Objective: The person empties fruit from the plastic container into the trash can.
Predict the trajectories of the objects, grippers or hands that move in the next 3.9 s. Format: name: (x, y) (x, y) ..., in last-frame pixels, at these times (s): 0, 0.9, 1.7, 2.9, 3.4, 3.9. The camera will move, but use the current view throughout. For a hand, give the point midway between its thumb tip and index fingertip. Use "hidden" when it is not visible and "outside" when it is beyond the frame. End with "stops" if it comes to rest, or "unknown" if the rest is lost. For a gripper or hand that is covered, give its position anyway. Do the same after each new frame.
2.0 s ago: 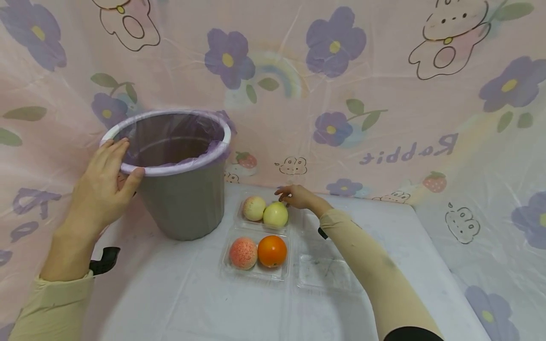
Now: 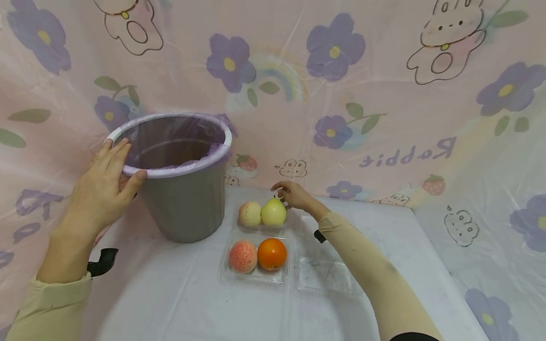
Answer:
clear plastic container: (261, 216) (276, 185) (280, 155) (205, 123) (181, 127) (175, 136)
pale yellow-pink peach: (250, 214) (263, 179) (267, 145) (191, 113) (168, 118) (169, 130)
yellow-green pear: (273, 213) (289, 187) (295, 157) (219, 125) (194, 129) (192, 138)
right hand: (278, 191) (303, 163) (316, 129) (241, 91) (215, 94) (200, 102)

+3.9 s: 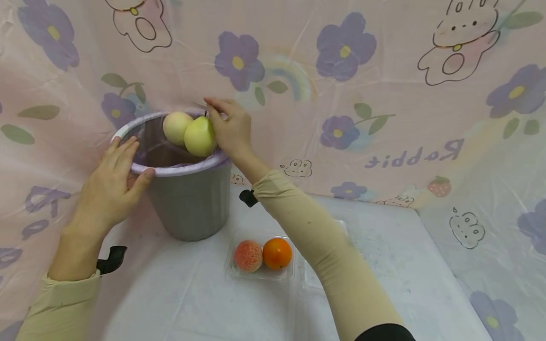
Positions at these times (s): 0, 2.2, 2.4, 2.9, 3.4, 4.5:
clear plastic container: (183, 134) (197, 108) (204, 104) (239, 121) (275, 148) (273, 203)
right hand: (209, 101) (224, 83) (235, 83) (283, 99) (319, 128) (291, 182)

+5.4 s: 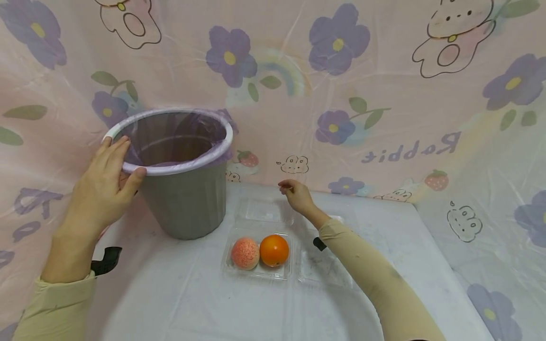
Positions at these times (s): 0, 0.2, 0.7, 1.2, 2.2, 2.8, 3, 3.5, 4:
right hand: (284, 187) (285, 190) (284, 194) (283, 192) (285, 190) (283, 224) (283, 230) (282, 234) (281, 235)

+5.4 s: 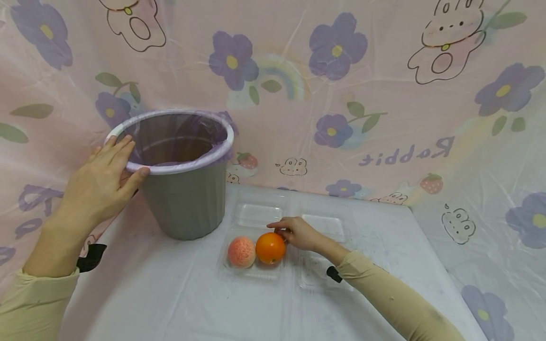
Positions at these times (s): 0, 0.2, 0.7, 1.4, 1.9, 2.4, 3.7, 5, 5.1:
clear plastic container: (255, 256) (254, 253) (254, 241) (266, 207) (280, 178) (274, 151) (187, 122) (173, 139) (172, 132)
pink speckled peach: (241, 252) (241, 248) (240, 233) (252, 199) (268, 169) (259, 140) (170, 108) (158, 150) hidden
orange: (270, 248) (271, 246) (270, 236) (281, 208) (296, 181) (291, 155) (201, 119) (186, 154) hidden
right hand: (276, 232) (277, 230) (279, 220) (296, 191) (315, 165) (311, 137) (225, 90) (192, 105) (192, 100)

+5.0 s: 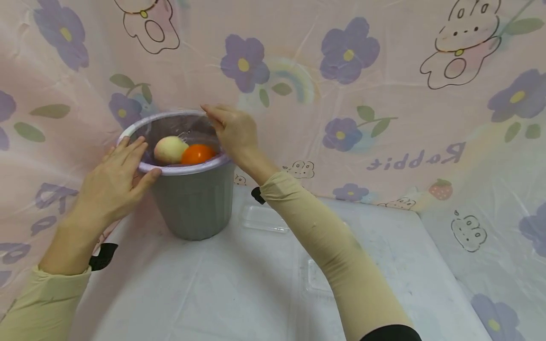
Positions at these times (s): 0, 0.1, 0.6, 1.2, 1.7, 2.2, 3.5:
clear plastic container: (185, 140) (185, 133) (189, 119) (221, 110) (261, 146) (280, 185) hidden
right hand: (204, 107) (205, 102) (217, 88) (265, 91) (305, 126) (309, 169) unknown

